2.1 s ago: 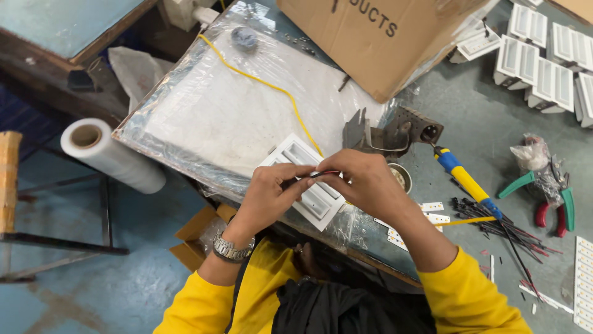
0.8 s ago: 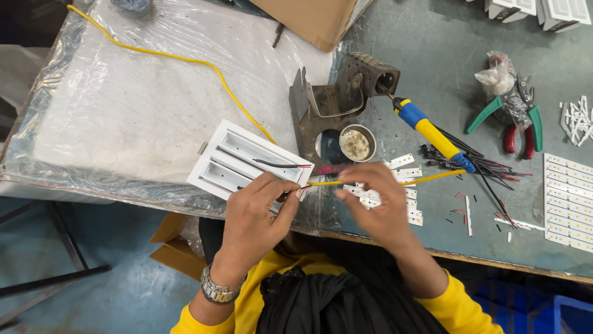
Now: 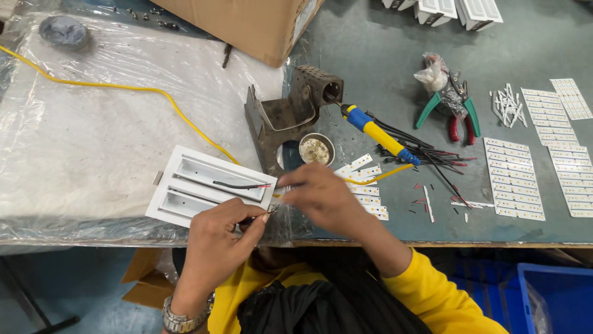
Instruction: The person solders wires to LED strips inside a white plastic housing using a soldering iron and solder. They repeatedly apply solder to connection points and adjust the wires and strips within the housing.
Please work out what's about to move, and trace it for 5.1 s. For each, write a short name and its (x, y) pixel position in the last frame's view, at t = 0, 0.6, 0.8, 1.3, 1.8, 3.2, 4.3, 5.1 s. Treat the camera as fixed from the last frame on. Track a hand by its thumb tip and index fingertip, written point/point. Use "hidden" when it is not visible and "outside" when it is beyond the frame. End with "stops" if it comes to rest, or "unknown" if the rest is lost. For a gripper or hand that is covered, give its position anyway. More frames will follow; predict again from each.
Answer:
round metal flux tin: (316, 150) (318, 148) (319, 147) (294, 207) (284, 211) (276, 209) (277, 211) (292, 200)
black-sleeved red and black wire: (254, 218) (259, 212) (263, 206) (259, 213) (260, 210) (258, 205) stops
left hand: (264, 217)/(265, 211) (266, 210)/(267, 199) (266, 209)/(264, 203) (268, 211)/(262, 213) (271, 209)/(262, 212) (269, 201)/(263, 206) stops
right hand: (296, 199)/(289, 187) (313, 168)/(344, 120) (313, 166)/(346, 118) (305, 231)/(332, 179) (299, 237)/(326, 184) (292, 234)/(314, 186) (295, 233)/(316, 195) (307, 225)/(341, 162)

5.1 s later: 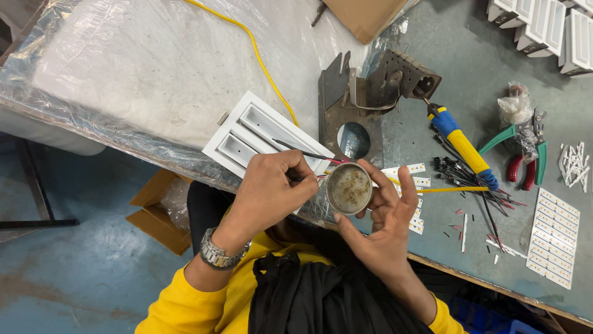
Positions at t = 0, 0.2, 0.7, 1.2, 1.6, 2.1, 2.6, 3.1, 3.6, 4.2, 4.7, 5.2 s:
round metal flux tin: (349, 188) (356, 187) (348, 193) (354, 190) (359, 190) (343, 200) (346, 196) (373, 169) (357, 146) (364, 155) (372, 155) (372, 155)
black-sleeved red and black wire: (300, 178) (301, 182) (304, 183) (304, 185) (302, 183) (300, 179) (300, 181) (299, 177) (298, 180) (266, 175) (257, 179) (249, 183)
left hand: (312, 181)/(303, 182) (314, 186)/(306, 184) (314, 185)/(308, 183) (314, 186)/(309, 184) (313, 186)/(307, 184) (313, 181)/(305, 180) (313, 184)/(305, 182) (308, 179)/(306, 174) (303, 182)/(305, 172) (299, 179)/(299, 174) (286, 197)/(283, 193) (262, 199)/(254, 195)
right hand: (339, 215)/(404, 167) (344, 214)/(412, 164) (337, 220)/(403, 165) (343, 215)/(413, 159) (347, 215)/(412, 166) (335, 225)/(394, 171) (337, 221)/(400, 165) (358, 190)/(414, 143) (343, 162)/(388, 119) (349, 174)/(389, 137) (360, 258)/(364, 248) (465, 243)/(465, 235)

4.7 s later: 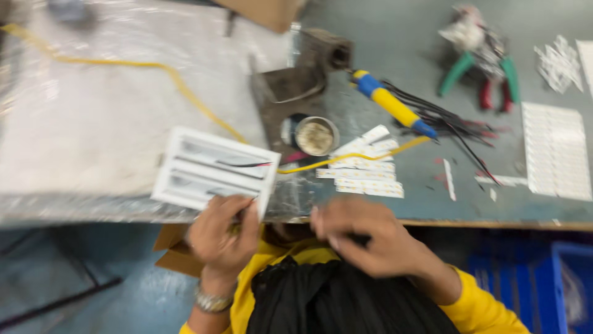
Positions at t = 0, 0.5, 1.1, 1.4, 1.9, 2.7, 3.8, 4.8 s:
white LED strip: (350, 173) (350, 173) (350, 173) (352, 176) (338, 201) (268, 173) stops
black-sleeved red and black wire: (215, 194) (210, 200) (212, 201) (208, 196) (212, 187) (219, 179) stops
left hand: (250, 201)/(245, 199) (229, 211)/(220, 209) (231, 226)/(230, 220) (224, 220)/(221, 216) (233, 208)/(229, 205) (253, 204)/(248, 195) (252, 205)/(250, 196) (250, 206)/(249, 204)
right hand: (341, 236)/(340, 225) (455, 184)/(452, 176) (374, 188)/(371, 172) (377, 184)/(373, 175) (373, 187)/(369, 178) (281, 157)/(272, 140) (277, 160)/(268, 140) (357, 164)/(363, 133)

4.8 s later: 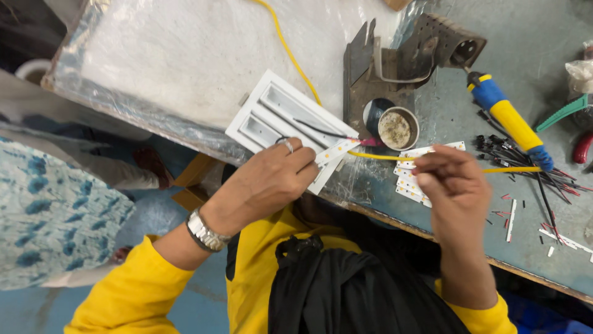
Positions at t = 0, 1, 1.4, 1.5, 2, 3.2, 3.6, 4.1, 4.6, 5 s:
yellow and blue soldering iron: (506, 116) (514, 112) (563, 210) (560, 243) (460, 245) (461, 252) (449, 245) (448, 247) (566, 239) (582, 226)
white LED strip: (334, 152) (338, 151) (339, 150) (338, 149) (339, 150) (339, 149) (338, 149) (337, 151) (333, 153) (322, 157)
left hand: (302, 179)/(302, 177) (309, 171)/(307, 171) (308, 174)/(307, 173) (308, 175)/(305, 174) (309, 176)/(305, 175) (307, 178)/(304, 176) (306, 176)/(301, 176) (305, 178)/(300, 177) (298, 180)/(298, 178) (287, 186)/(299, 171)
right hand: (418, 176)/(438, 147) (489, 73)/(511, 55) (567, 179)/(552, 162) (551, 208)/(537, 192) (422, 221)/(427, 202) (409, 219)/(412, 202) (399, 214)/(402, 201) (397, 219)/(399, 206) (533, 221)/(515, 206) (549, 218)/(518, 211)

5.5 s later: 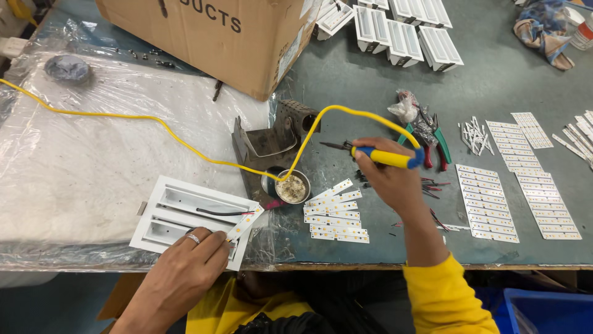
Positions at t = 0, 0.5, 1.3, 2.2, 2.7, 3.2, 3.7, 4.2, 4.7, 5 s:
yellow and blue soldering iron: (380, 156) (370, 137) (371, 138) (395, 212) (354, 249) (349, 254) (356, 255) (345, 256) (354, 252) (350, 253)
left hand: (215, 263)/(222, 246) (215, 263)/(220, 248) (215, 261)/(221, 246) (236, 250)/(234, 238) (230, 254)/(225, 251) stops
right hand: (359, 153)/(358, 144) (349, 137)/(350, 131) (351, 139)/(351, 133) (364, 220)/(359, 211) (314, 250)/(309, 235) (309, 252)/(303, 239) (313, 250)/(307, 238) (306, 252)/(300, 242) (312, 248)/(307, 237) (309, 251)/(304, 240)

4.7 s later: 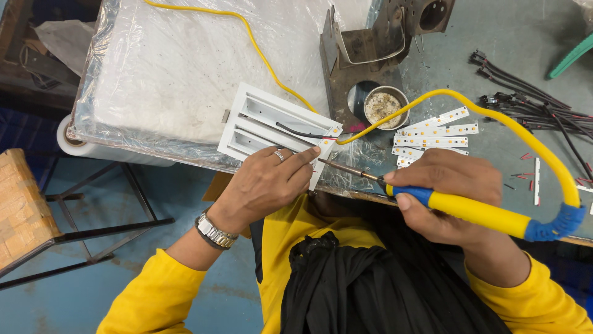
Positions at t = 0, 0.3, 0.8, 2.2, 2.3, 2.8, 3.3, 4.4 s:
yellow and blue soldering iron: (454, 206) (448, 206) (440, 205) (438, 199) (446, 200) (447, 201) (542, 203) (468, 219)
left hand: (305, 177)/(301, 170) (307, 176)/(301, 171) (308, 178)/(301, 171) (304, 177)/(301, 169) (306, 178)/(301, 170) (306, 180)/(302, 170) (307, 172)/(301, 171) (303, 174)/(314, 158)
right hand: (398, 190)/(394, 177) (394, 192)/(390, 179) (389, 191)/(384, 178) (388, 188)/(384, 175) (394, 187)/(389, 174) (397, 190)/(393, 177) (498, 189)/(503, 170) (411, 201)/(410, 185)

